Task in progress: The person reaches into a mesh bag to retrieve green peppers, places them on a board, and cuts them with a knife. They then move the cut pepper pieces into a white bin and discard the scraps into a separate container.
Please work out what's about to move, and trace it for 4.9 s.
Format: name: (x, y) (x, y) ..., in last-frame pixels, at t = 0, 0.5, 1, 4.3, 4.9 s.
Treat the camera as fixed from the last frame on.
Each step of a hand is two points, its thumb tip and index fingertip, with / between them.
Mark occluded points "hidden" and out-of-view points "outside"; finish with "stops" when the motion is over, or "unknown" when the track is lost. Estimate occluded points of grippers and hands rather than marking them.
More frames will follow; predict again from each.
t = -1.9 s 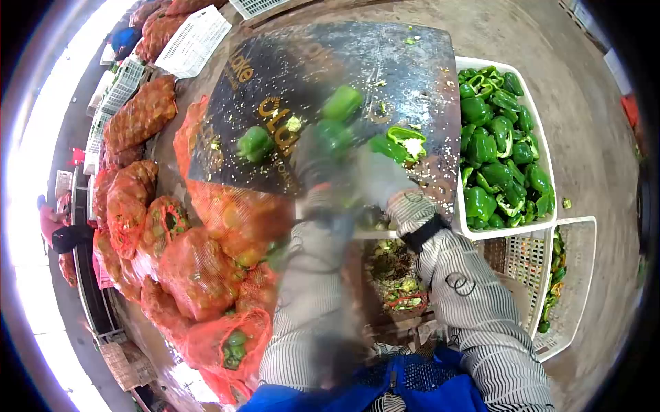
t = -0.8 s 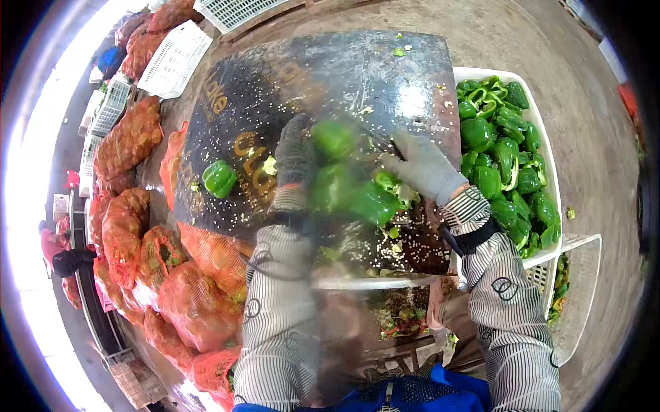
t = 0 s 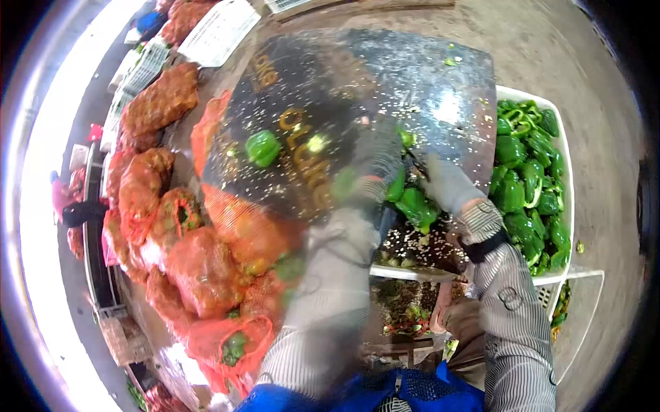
knife with wooden handle: (417, 165) (429, 170) (414, 146) (461, 158) (461, 158)
green bell pepper: (263, 148) (263, 148) (295, 178) (310, 170) (310, 170)
green pepper piece: hidden hidden hidden (362, 299) (341, 315)
left hand: (389, 136)/(388, 124) (343, 119)/(339, 102) (287, 158)/(279, 156) (358, 268)/(370, 245) (330, 280)/(334, 251)
right hand: (424, 177)/(431, 156) (432, 192)/(436, 165) (402, 190)/(413, 158) (373, 325)/(369, 303) (347, 343)/(335, 314)

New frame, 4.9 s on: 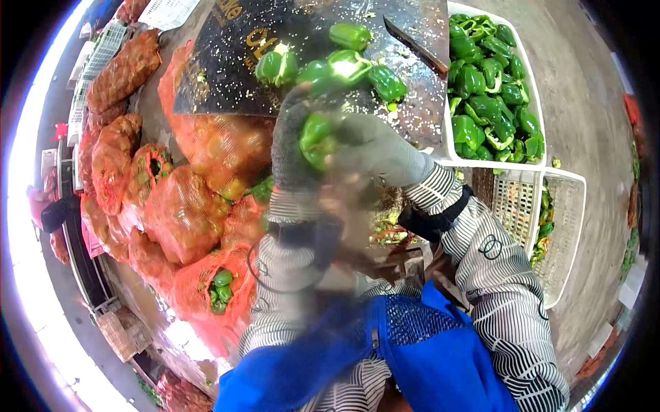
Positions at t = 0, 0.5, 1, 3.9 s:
split green bell pepper: (348, 67) (348, 67) (348, 67) (491, 89)
green pepper piece: (318, 140) (327, 131) (353, 121) hidden
left hand: (303, 103)/(305, 84) (299, 101)/(285, 76) (314, 92)/(317, 80) (356, 129)/(335, 102)
right hand: (328, 161)/(311, 137) (340, 137)/(344, 119) (372, 134)/(357, 97) (516, 69)/(503, 73)

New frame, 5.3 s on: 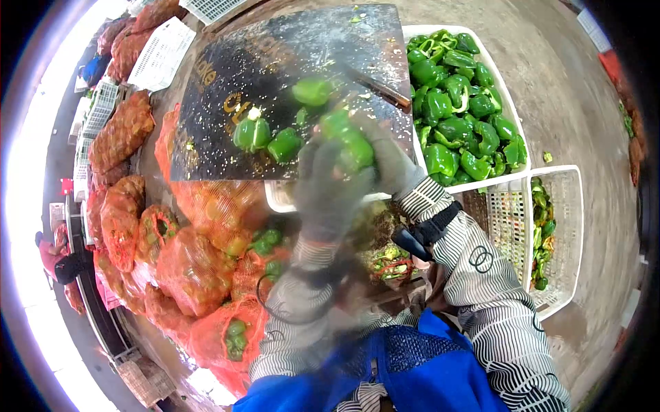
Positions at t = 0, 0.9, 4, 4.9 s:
green bell pepper: (252, 134) (252, 134) (252, 134) (275, 126)
green bell pepper: (285, 145) (285, 145) (337, 174) (420, 93)
split green bell pepper: (349, 143) (351, 178) hidden hidden
left hand: (368, 168)/(341, 137) (358, 188)/(352, 173) (343, 188)/(339, 171) (284, 148)/(263, 122)
right hand: (346, 191)/(348, 118) (334, 148)/(322, 144) (333, 163)/(325, 149) (420, 104)/(416, 82)

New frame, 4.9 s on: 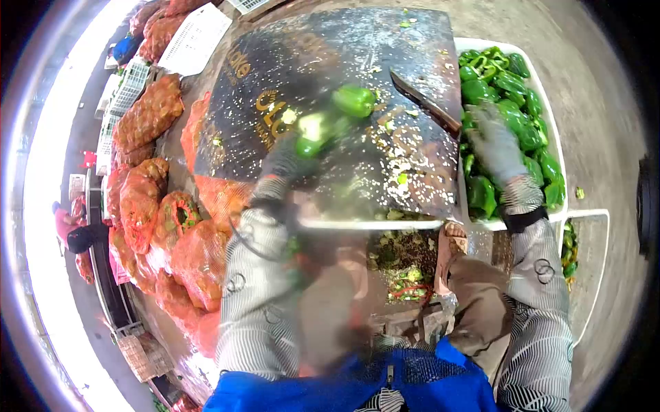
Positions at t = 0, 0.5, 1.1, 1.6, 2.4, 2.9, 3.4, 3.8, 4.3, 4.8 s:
green bell pepper: (311, 136) (334, 215) (348, 211) (354, 216) (342, 223) (321, 232) (308, 225) (309, 239) (382, 202) (545, 101)
left hand: (320, 161)/(298, 128) (353, 224)/(330, 157) (324, 210)/(331, 152) (351, 225)/(337, 156) (338, 205)/(339, 163) (307, 205)/(319, 186) (281, 198)/(299, 187) (289, 201)/(312, 188) (350, 165)/(353, 161) (366, 112)/(350, 85)
right hand: (473, 133)/(471, 107) (364, 234)/(354, 182) (358, 234)/(352, 184) (362, 240)/(352, 199) (346, 248)/(338, 203) (318, 257)/(315, 226) (322, 233)/(323, 200) (334, 221)/(318, 203) (422, 219)/(406, 175) (530, 106)/(543, 84)

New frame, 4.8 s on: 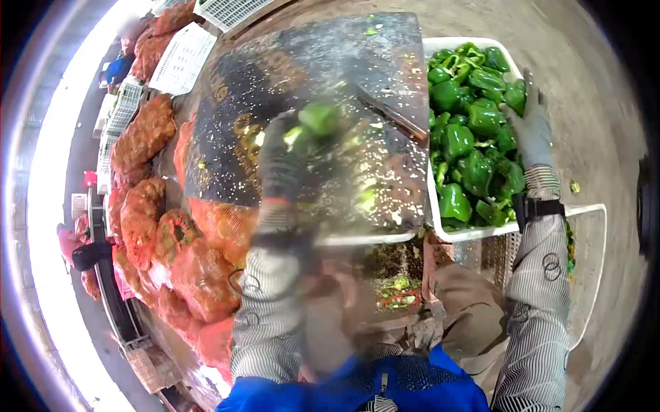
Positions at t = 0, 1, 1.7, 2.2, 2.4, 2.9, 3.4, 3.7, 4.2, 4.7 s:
green pepper half with pale core: (295, 137) (298, 214) (289, 238) (299, 234) (303, 238) (310, 243) (302, 240) (257, 224) (322, 240) (438, 138)
left hand: (314, 136)/(297, 111) (274, 234)/(280, 189) (252, 243)/(270, 211) (257, 232)/(284, 223) (260, 230)/(282, 222) (286, 227)/(298, 220) (260, 226)/(277, 223) (214, 226)/(229, 213) (314, 221)/(309, 207) (378, 189)/(370, 144)
right hand: (500, 105)/(515, 77) (319, 261)/(292, 234) (276, 276)/(268, 242) (297, 262)/(295, 238) (293, 277)/(284, 231) (293, 277)/(294, 240) (301, 271)/(296, 240) (309, 246)/(307, 223) (356, 238)/(345, 216) (432, 149)/(437, 122)

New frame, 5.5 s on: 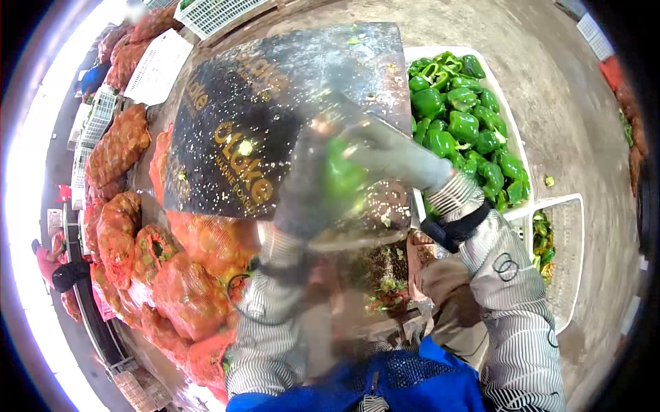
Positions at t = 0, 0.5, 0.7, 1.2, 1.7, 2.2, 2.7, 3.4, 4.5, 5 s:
elongated green bell pepper: (343, 168) (318, 211) (271, 212) (236, 224) (269, 220) (270, 239) (339, 188) hidden hidden hidden
left hand: (360, 183)/(324, 119) (333, 239)/(253, 202) (262, 215)/(228, 197) (160, 293)/(168, 224) (233, 284)/(226, 210) (241, 290)/(248, 240) (326, 230)/(314, 204) (380, 191)/(361, 155) (332, 187)/(334, 167) (321, 201)/(333, 181)
right hand: (351, 155)/(341, 130) (304, 202)/(308, 168) (298, 184)/(311, 126) (288, 189)/(286, 159) (256, 291)/(249, 263) (254, 301)/(244, 284) (321, 250)/(337, 203) (471, 162)/(475, 148) (362, 247)/(355, 232) (328, 247)/(320, 228)

